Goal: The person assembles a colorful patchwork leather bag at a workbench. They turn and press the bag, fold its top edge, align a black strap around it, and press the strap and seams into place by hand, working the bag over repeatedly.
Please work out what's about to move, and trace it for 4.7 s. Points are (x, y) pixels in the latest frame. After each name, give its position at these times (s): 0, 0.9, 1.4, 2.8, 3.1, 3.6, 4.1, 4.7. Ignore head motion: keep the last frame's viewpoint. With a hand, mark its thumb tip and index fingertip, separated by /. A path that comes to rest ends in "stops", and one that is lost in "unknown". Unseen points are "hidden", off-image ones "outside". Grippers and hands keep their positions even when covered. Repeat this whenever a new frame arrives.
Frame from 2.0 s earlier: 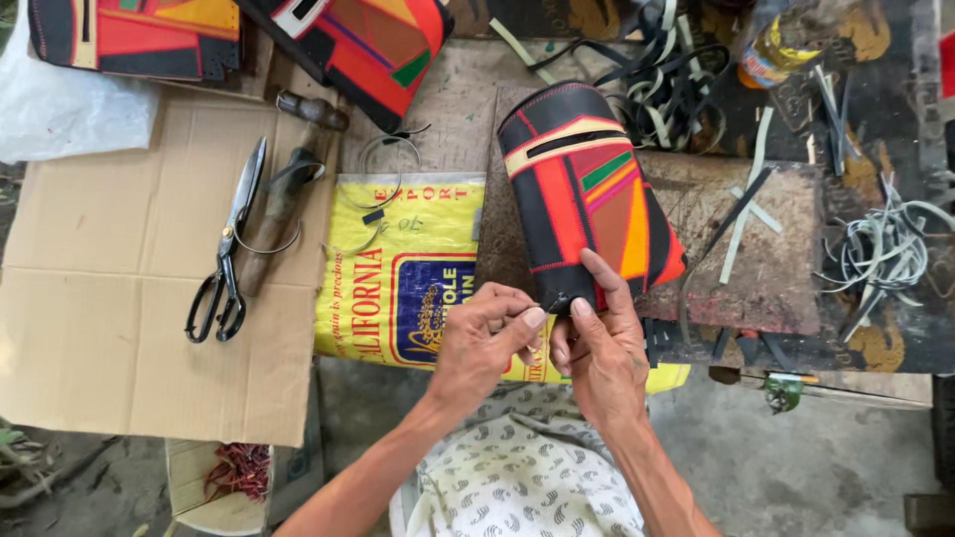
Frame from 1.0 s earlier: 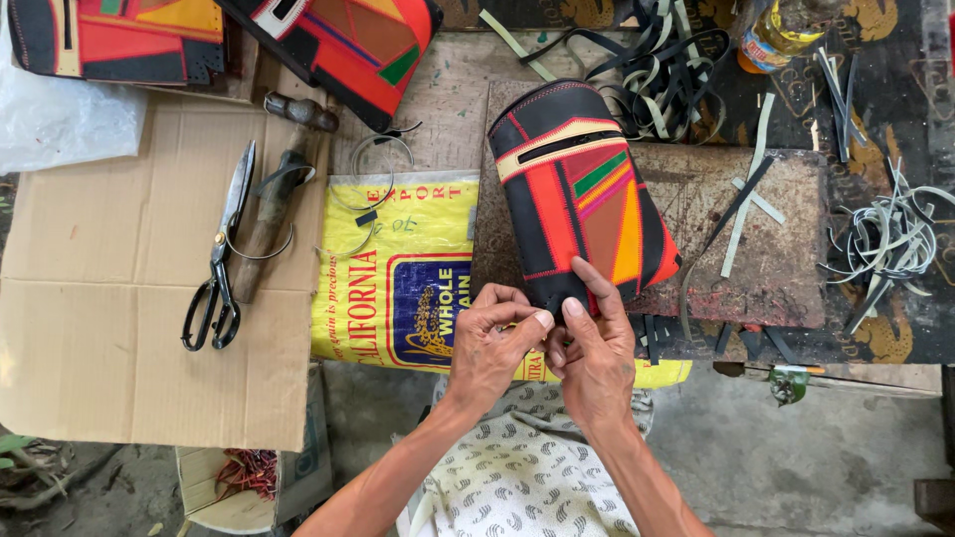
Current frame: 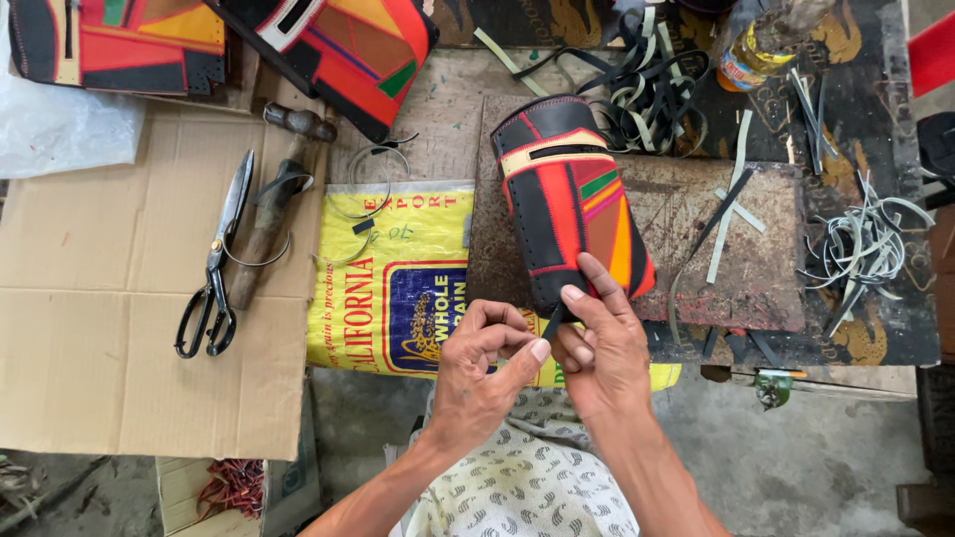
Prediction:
red and black patchwork leather bag: (571, 204) (564, 185) (565, 182) (572, 208) (577, 209) (585, 217) (587, 222) (580, 218)
black leather strap: (552, 324) (589, 279) (592, 277) (654, 266) (660, 263) (681, 267) (686, 275) (681, 265)
left hand: (542, 350)/(542, 344) (574, 306)/(576, 301) (580, 303)/(582, 301) (624, 284)/(611, 277) (629, 279)/(618, 270) (651, 280)/(639, 266) (654, 283)/(645, 270) (635, 272)/(635, 260)
right hand: (572, 296)/(585, 260) (616, 257)/(626, 221) (623, 250)/(629, 219) (696, 244)/(702, 249) (704, 243)/(716, 266) (728, 252)/(735, 273) (731, 261)/(738, 278) (666, 262)/(699, 247)

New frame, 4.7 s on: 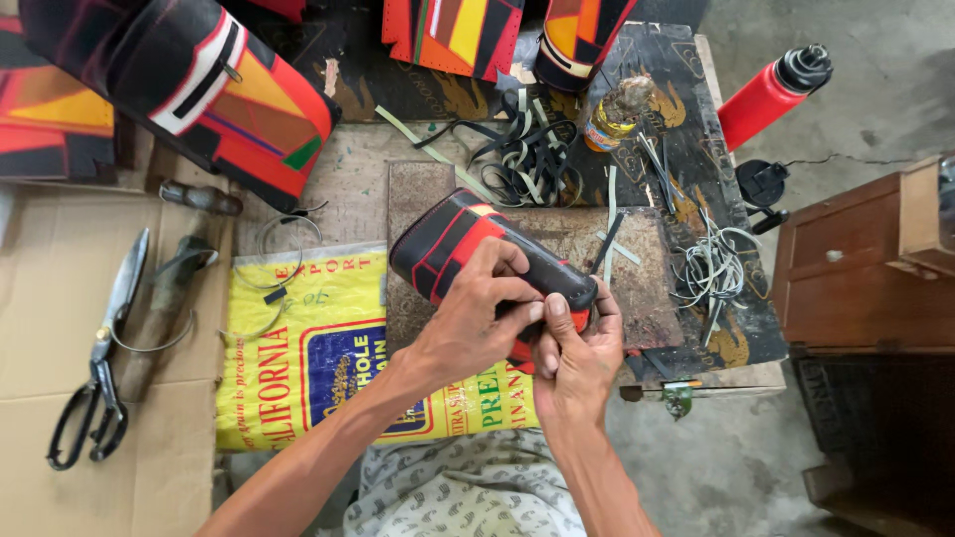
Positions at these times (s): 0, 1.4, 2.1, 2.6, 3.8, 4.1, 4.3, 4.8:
red and black patchwork leather bag: (485, 268) (451, 298) (456, 251) (442, 223) (441, 205) stops
large black-handled scissors: (103, 346) (103, 346) (103, 346) (103, 346) (145, 338) (99, 331) (79, 330) (342, 328)
black leather strap: (575, 303) hidden (492, 304) (454, 282) (471, 212) (516, 208) (504, 212) (487, 213)
left hand: (536, 313)/(535, 303) (405, 301)/(393, 240) (510, 220)/(529, 199) (449, 258)/(455, 243) (169, 403)/(159, 407) (71, 374)/(115, 368) (61, 388)/(112, 371) (290, 405)/(293, 341)
right hand: (561, 302)/(589, 284) (531, 367)/(538, 348) (517, 324)/(481, 323) (518, 329)/(506, 318) (478, 255)/(470, 247) (523, 252)/(510, 246) (510, 254)/(501, 253) (486, 250)/(510, 253)

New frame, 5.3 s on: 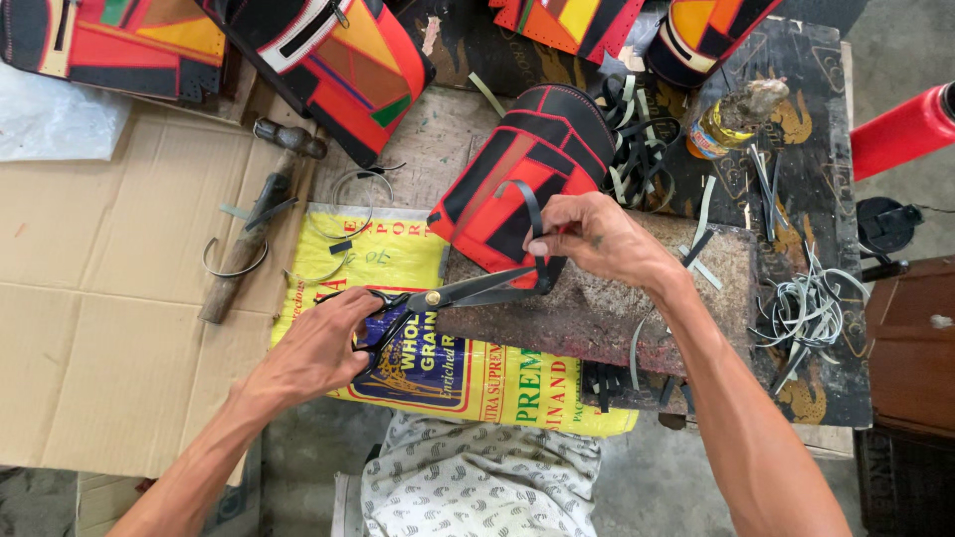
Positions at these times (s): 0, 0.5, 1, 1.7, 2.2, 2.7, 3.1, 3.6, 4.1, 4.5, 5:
large black-handled scissors: (422, 301) (425, 306) (427, 302) (250, 250) (223, 259) (208, 257) stops
black leather strap: (534, 212) (531, 209) (531, 208) (500, 313) (607, 328) (753, 280) (775, 218) (702, 282) (703, 272) stops
left hand: (360, 355)/(373, 305) (356, 353)/(380, 314) (358, 345)/(382, 317) (257, 311)/(236, 288) (225, 328)/(202, 312) (463, 330)/(472, 304) (476, 323)/(473, 287) (483, 318)/(481, 289) (496, 293)/(499, 258) (520, 275)/(508, 268) (534, 292)/(506, 313)
right hand: (530, 254)/(544, 248) (525, 246)/(538, 242) (526, 246)/(540, 240) (506, 328)/(514, 318) (602, 324)/(596, 316) (748, 272)/(758, 261) (754, 253)/(769, 234) (698, 299)/(699, 281) (560, 246)/(580, 191) (559, 256)/(576, 202) (537, 290)/(573, 231)

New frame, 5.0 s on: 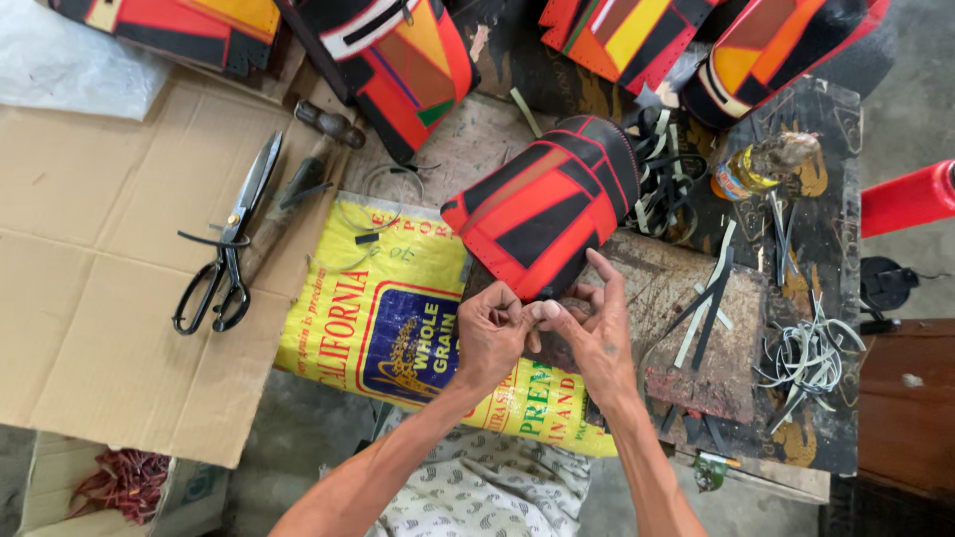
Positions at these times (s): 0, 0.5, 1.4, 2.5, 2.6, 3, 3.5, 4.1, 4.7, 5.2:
red and black patchwork leather bag: (540, 209) (538, 217) (533, 222) (524, 313) (525, 306) (523, 334) (513, 342) (520, 335) (539, 314) (540, 324)
left hand: (544, 307)/(514, 325) (542, 321)/(514, 332) (533, 340)/(503, 343) (530, 266)/(535, 196) (558, 263)/(570, 196) (539, 272)/(554, 224) (533, 266)/(548, 228) (552, 252)/(559, 210) (568, 245)/(583, 195) (571, 267)/(582, 201)
right hand: (549, 306)/(589, 252) (550, 316)/(591, 271) (547, 319)/(583, 283) (591, 229)/(564, 207) (597, 226)/(586, 195) (565, 287)/(566, 222) (569, 276)/(562, 231) (573, 260)/(571, 215) (593, 239)/(590, 199) (600, 253)/(594, 201)

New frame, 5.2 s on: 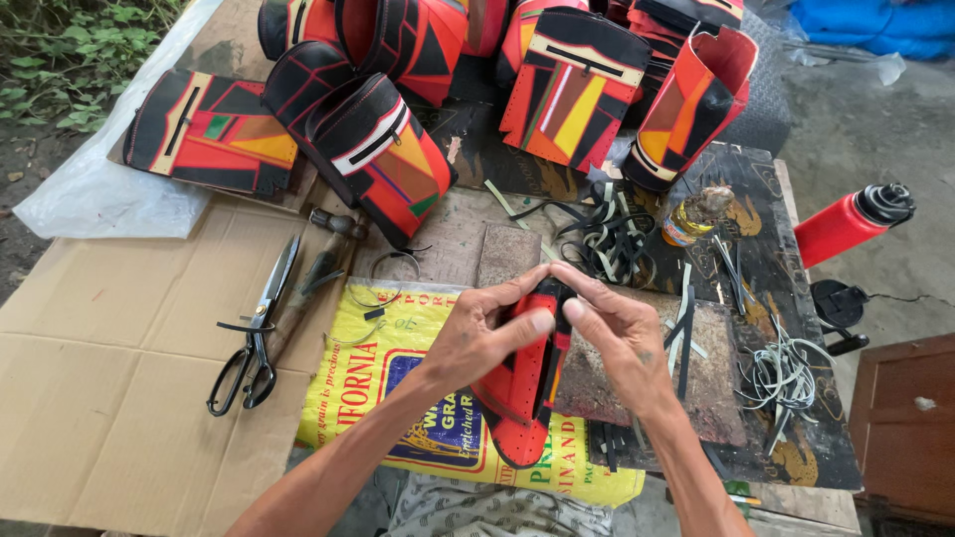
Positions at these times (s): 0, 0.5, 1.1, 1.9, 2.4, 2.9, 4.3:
left hand: (545, 324)/(548, 269) (540, 329)/(547, 275) (538, 322)/(548, 275) (536, 329)/(544, 269) (534, 334)/(542, 272) (532, 349)/(535, 309) (519, 345)/(533, 318)
right hand: (568, 310)/(557, 268) (567, 318)/(559, 277) (560, 318)/(561, 269) (552, 330)/(545, 278) (547, 343)/(545, 282) (552, 355)/(541, 333) (542, 344)/(540, 326)

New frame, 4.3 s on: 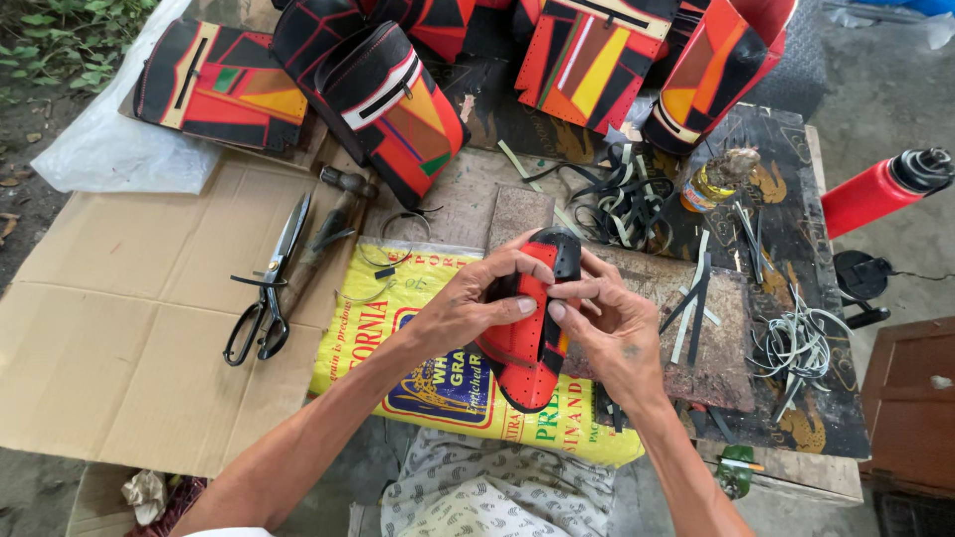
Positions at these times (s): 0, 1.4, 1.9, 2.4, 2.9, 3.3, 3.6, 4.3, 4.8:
left hand: (531, 309)/(546, 282) (527, 342)/(539, 306) (529, 350)/(540, 311) (529, 357)/(538, 308) (526, 360)/(539, 310) (530, 353)/(543, 299) (522, 357)/(540, 294) (524, 349)/(529, 274) (538, 293)/(540, 212)
right hand: (555, 309)/(553, 291) (549, 342)/(554, 306) (550, 346)/(553, 303) (552, 352)/(555, 303) (550, 346)/(555, 304) (548, 339)/(552, 300) (549, 353)/(557, 292) (542, 330)/(560, 289) (541, 319)/(586, 247)

